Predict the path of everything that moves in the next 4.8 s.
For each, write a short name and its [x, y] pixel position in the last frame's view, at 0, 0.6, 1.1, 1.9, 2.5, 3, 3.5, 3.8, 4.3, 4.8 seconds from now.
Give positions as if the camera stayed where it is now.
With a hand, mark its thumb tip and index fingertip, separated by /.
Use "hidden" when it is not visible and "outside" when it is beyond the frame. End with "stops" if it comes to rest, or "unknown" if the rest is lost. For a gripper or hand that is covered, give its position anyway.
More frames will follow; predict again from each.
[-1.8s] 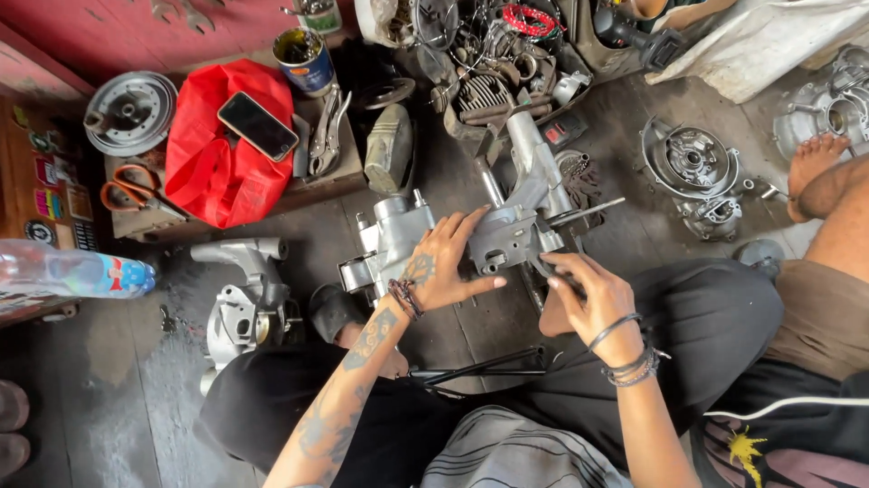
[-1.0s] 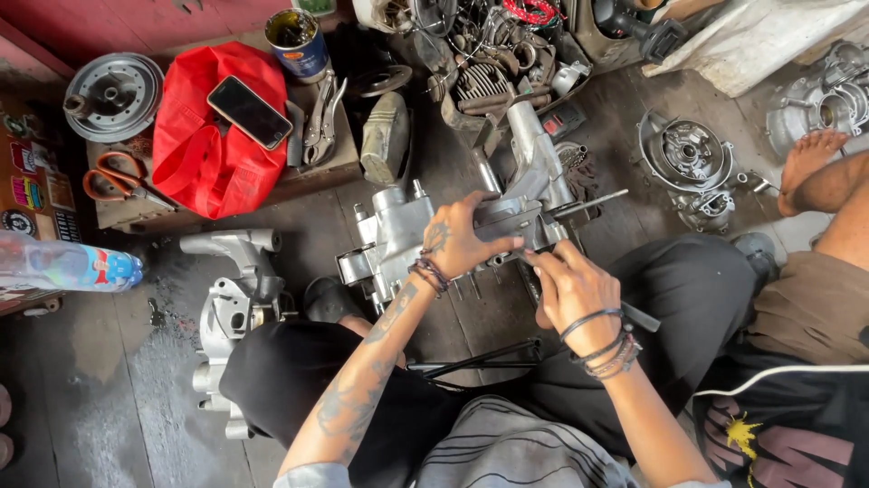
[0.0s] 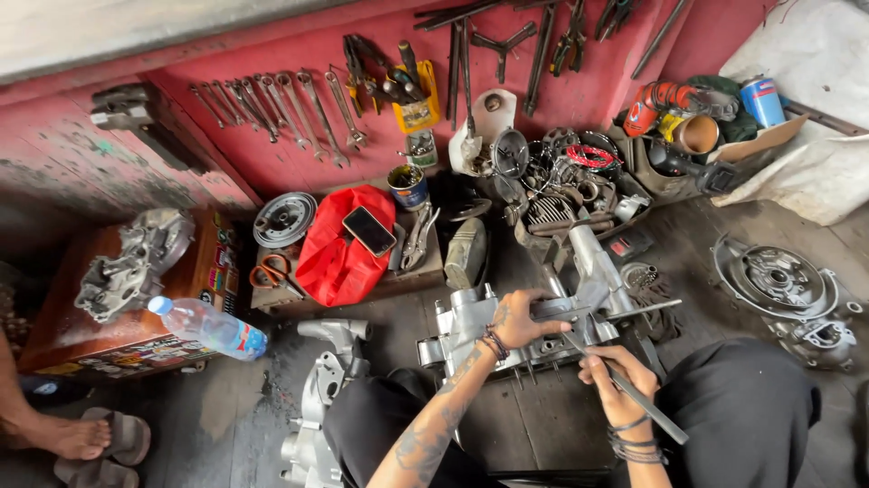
long flat metal scraper with a bent tip: [625, 385] [623, 387] [619, 367] [626, 372] [639, 389] [626, 370] [646, 382] [650, 375] [653, 321] [618, 291]
left hand: [569, 327]/[555, 300] [554, 313]/[553, 303] [551, 318]/[544, 304] [546, 341]/[527, 303] [535, 354]/[523, 306] [519, 365]/[522, 309] [478, 325]/[495, 307] [505, 316]/[502, 314] [526, 318]/[514, 312] [558, 311]/[541, 292]
right hand: [593, 355]/[587, 354] [601, 354]/[582, 352] [592, 334]/[575, 337] [593, 342]/[594, 363] [603, 350]/[606, 361] [596, 335]/[598, 348] [620, 345]/[623, 359] [621, 337]/[622, 349] [614, 317]/[614, 314] [586, 308]/[584, 307]

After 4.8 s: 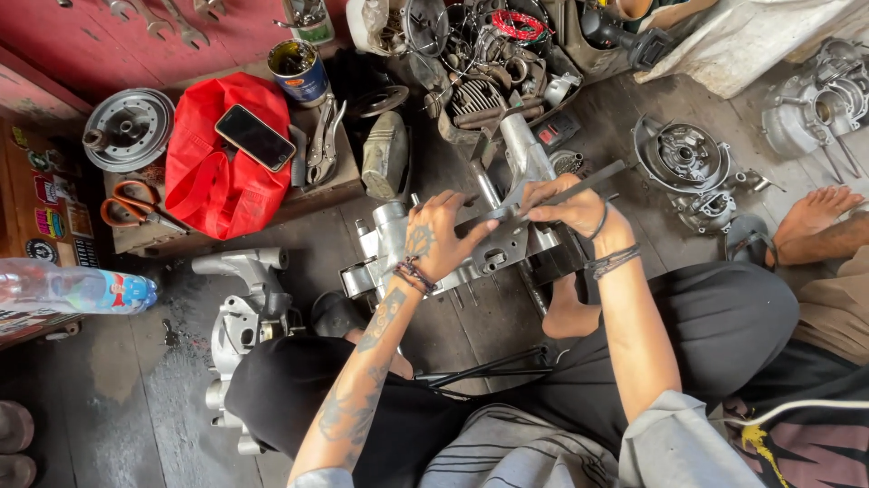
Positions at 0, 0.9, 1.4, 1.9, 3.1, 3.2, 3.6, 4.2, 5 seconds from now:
long flat metal scraper with a bent tip: [559, 194] [544, 210] [494, 176] [511, 170] [518, 180] [513, 189] [510, 187] [515, 178] [529, 173]
left hand: [495, 223]/[475, 202] [475, 242]/[457, 206] [492, 248]/[432, 207] [496, 248]/[430, 210] [493, 247]/[475, 223] [492, 251]/[476, 220] [488, 236]/[477, 218] [494, 244]/[481, 211] [486, 242]/[476, 227]
right hand: [525, 216]/[522, 215] [543, 202]/[544, 204] [488, 151]/[488, 161] [504, 143]/[507, 152] [518, 156]/[516, 163] [508, 165]/[508, 172] [510, 163]/[508, 167] [513, 156]/[512, 166] [532, 148]/[530, 157]

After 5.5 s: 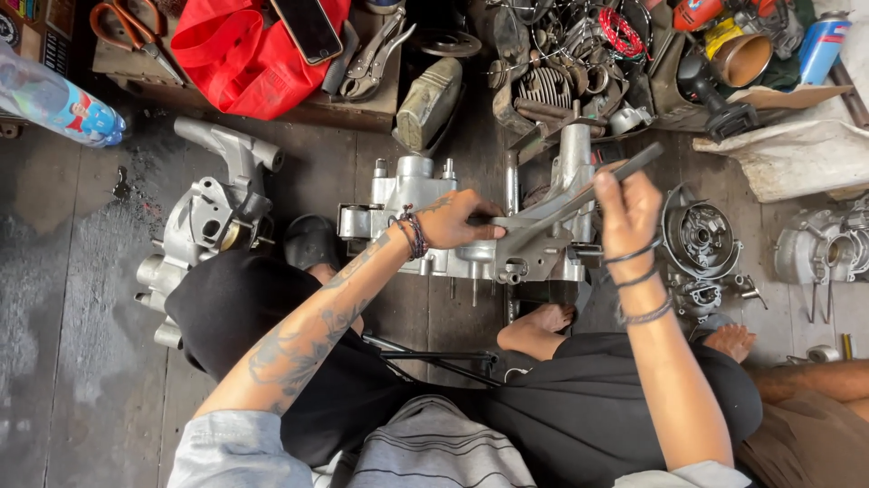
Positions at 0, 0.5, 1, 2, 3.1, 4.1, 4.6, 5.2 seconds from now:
long flat metal scraper with a bent tip: [581, 199] [561, 229] [591, 210] [545, 193] [542, 231] [606, 341] [594, 301] [584, 311]
left hand: [508, 236]/[503, 223] [497, 226]/[501, 224] [496, 227]/[499, 221] [498, 227]/[497, 223] [505, 236]/[500, 224] [525, 232]/[539, 200] [524, 244]/[529, 221] [525, 244]/[528, 221]
right hand: [600, 174]/[592, 181] [574, 206]/[577, 214] [610, 188]/[604, 196] [534, 158]/[537, 182] [532, 209]/[529, 210] [599, 325]/[603, 321] [605, 295]/[590, 295] [587, 300]/[573, 303]

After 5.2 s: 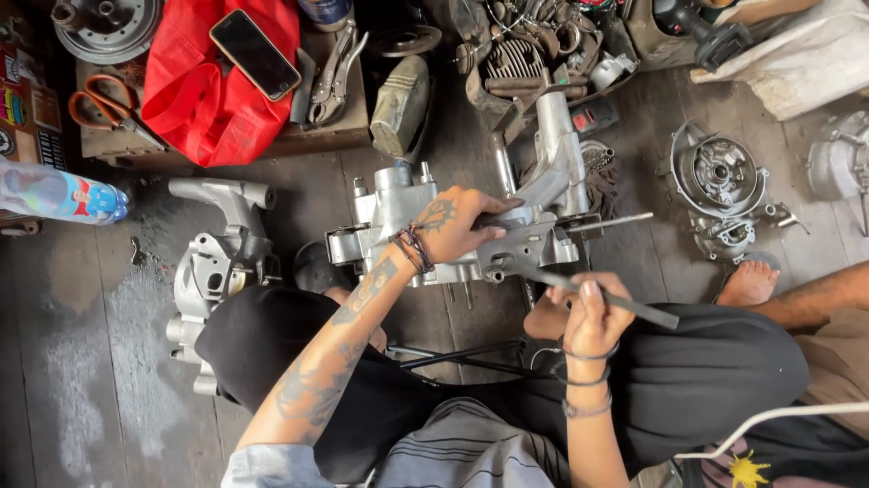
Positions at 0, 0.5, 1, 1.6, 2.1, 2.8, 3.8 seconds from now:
long flat metal scraper with a bent tip: [587, 290] [602, 287] [600, 298] [584, 317] [575, 343] [513, 295] [482, 293]
left hand: [509, 236]/[510, 210] [505, 238]/[504, 215] [504, 231]/[509, 203] [461, 244]/[481, 197] [454, 217]/[454, 196] [492, 291]/[509, 232] [487, 289]/[490, 269]
right hand: [587, 278]/[575, 283] [589, 265]/[567, 265] [590, 273]/[570, 275] [575, 293]/[557, 297] [566, 371]/[575, 326] [508, 305]/[497, 298] [487, 295]/[472, 292]

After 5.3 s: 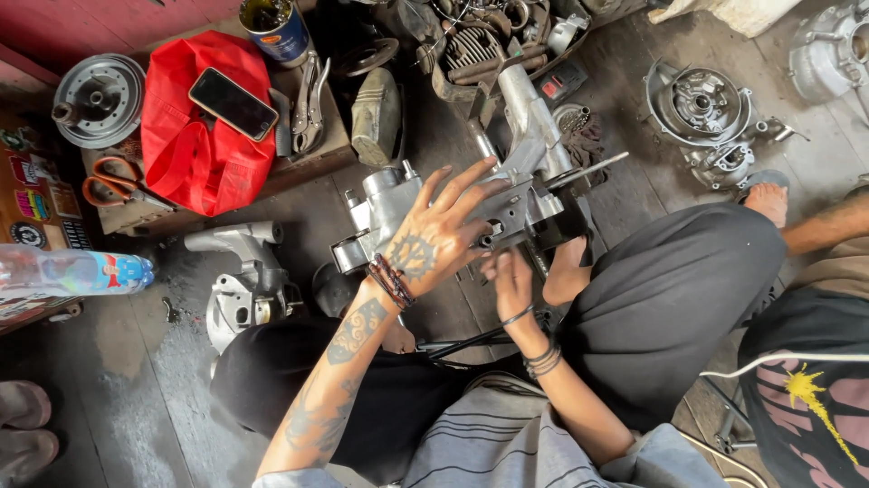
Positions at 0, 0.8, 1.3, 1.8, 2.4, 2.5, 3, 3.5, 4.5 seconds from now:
right hand: [509, 252]/[487, 268] [491, 260]/[479, 276] [499, 257]/[481, 271] [492, 263]/[480, 276] [505, 256]/[488, 269] [504, 255]/[488, 267] [516, 250]/[494, 264] stops

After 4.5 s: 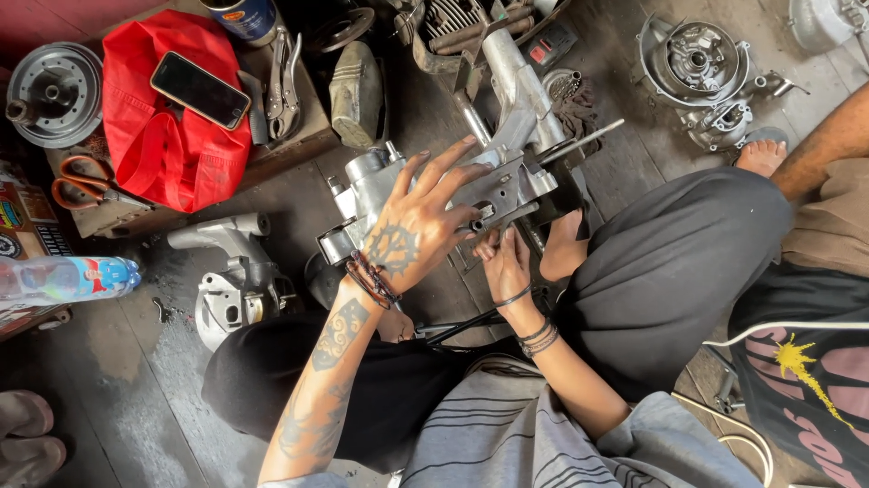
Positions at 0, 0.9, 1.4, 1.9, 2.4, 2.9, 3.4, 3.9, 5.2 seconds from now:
long flat metal scraper with a bent tip: [500, 225] [472, 302] [486, 295] [492, 291] [553, 224] [546, 248] [550, 240] [545, 247] [552, 242]
left hand: [472, 235]/[470, 218] [472, 234]/[472, 217] [471, 232]/[470, 217] [471, 233]/[471, 216] [470, 239]/[468, 219] [465, 247]/[476, 160] [459, 240]/[466, 154] [460, 239]/[466, 153] [465, 233]/[472, 141]
right hand: [510, 228]/[493, 244] [479, 288]/[474, 324] [493, 260]/[481, 295] [498, 245]/[487, 281] [553, 229]/[557, 203] [540, 238]/[523, 212] [541, 230]/[526, 231] [540, 215]/[523, 192] [540, 212]/[519, 194]

